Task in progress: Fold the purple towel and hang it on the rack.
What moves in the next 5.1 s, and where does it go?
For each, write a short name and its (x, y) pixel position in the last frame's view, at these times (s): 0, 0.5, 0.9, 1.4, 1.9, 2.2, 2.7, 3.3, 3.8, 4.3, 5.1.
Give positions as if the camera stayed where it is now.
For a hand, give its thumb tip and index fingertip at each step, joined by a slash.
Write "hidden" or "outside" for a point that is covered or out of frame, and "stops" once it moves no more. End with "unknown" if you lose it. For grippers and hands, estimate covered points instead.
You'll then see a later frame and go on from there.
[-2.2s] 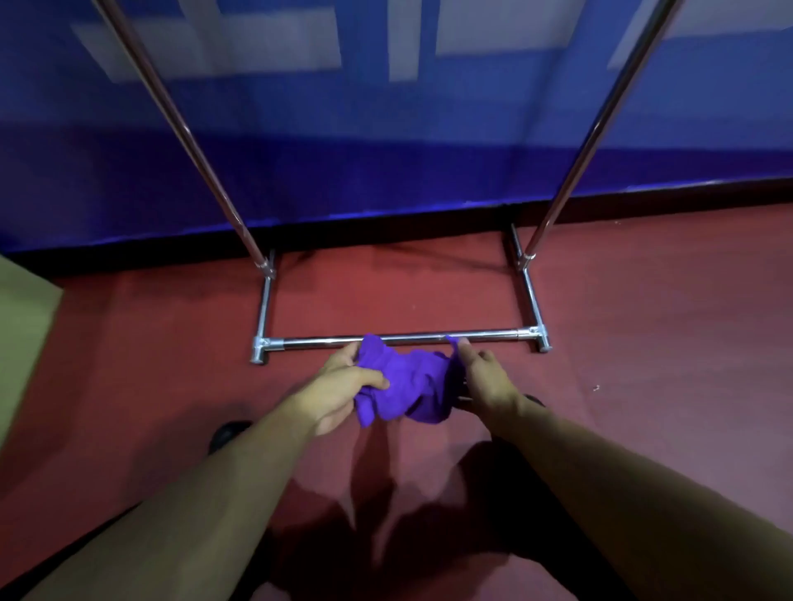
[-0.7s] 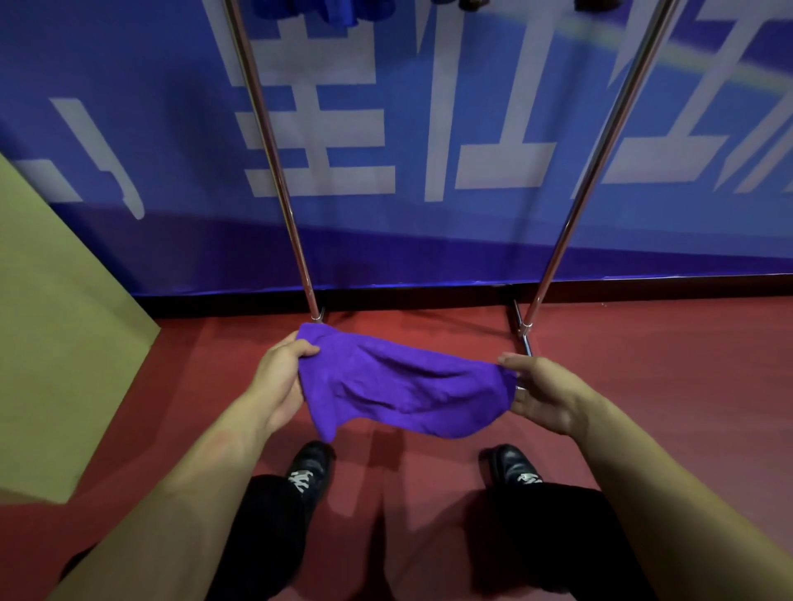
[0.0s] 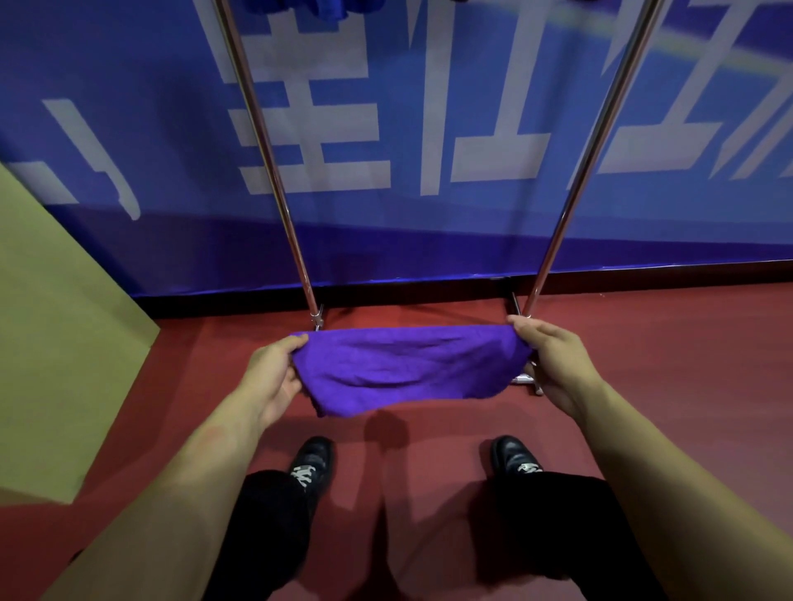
purple towel: (410, 366) (417, 354) (419, 333) (421, 333) (422, 345) (423, 351) (422, 361) (421, 357) (420, 366) (417, 353) (424, 343)
left hand: (309, 341)/(315, 337) (309, 328)/(306, 318) (305, 318)/(298, 306) (304, 309)/(295, 296) (325, 330)/(305, 295) (331, 344)/(306, 295) (319, 337)/(293, 293) (322, 340)/(318, 324) (326, 356)/(323, 338) (321, 345)/(322, 344) (320, 325)/(322, 330)
right hand: (515, 327)/(505, 319) (525, 317)/(527, 300) (533, 309)/(539, 292) (545, 299)/(551, 283) (515, 325)/(535, 293) (509, 340)/(533, 294) (515, 333)/(545, 294) (511, 345)/(519, 321) (511, 357)/(515, 340) (512, 341)/(516, 355) (527, 311)/(531, 325)

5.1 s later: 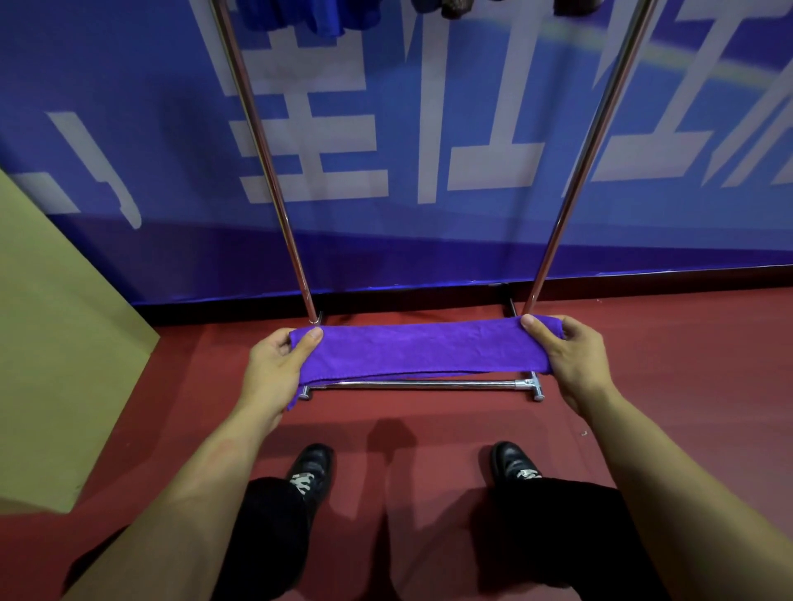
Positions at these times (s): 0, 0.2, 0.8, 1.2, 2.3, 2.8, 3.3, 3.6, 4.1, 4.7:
purple towel: (421, 349) (422, 354) (423, 356) (423, 376) (408, 343) (386, 365) (412, 369) (434, 345) (505, 240) outside
left hand: (319, 332)/(321, 336) (324, 334)/(324, 340) (332, 349)/(341, 349) (388, 365)/(393, 369) (376, 338)/(400, 368) (378, 353)/(381, 356) (407, 338)/(418, 353) (432, 345)/(427, 325) (510, 254)/(500, 212) outside
right hand: (522, 318)/(527, 331) (523, 317)/(526, 339) (508, 332)/(498, 337) (447, 348)/(443, 359) (427, 358)/(416, 343) (425, 402)/(396, 372) (416, 362)/(415, 342) (436, 342)/(428, 326) (516, 249)/(506, 226) outside

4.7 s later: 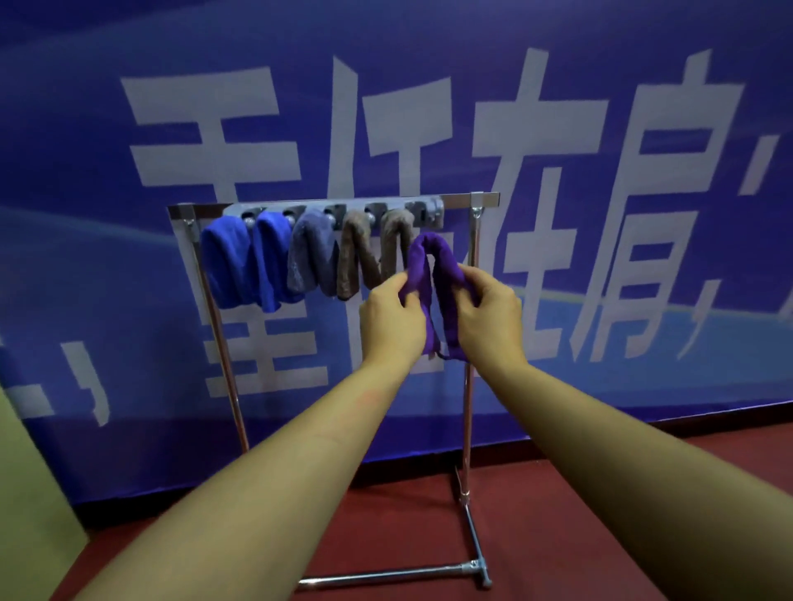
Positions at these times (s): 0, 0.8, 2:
purple towel: (435, 288) (433, 229) (437, 254)
left hand: (407, 294)/(422, 281) (408, 242)/(413, 218) (417, 267)/(418, 251)
right hand: (460, 283)/(448, 264) (460, 235)/(451, 218) (456, 262)/(448, 255)

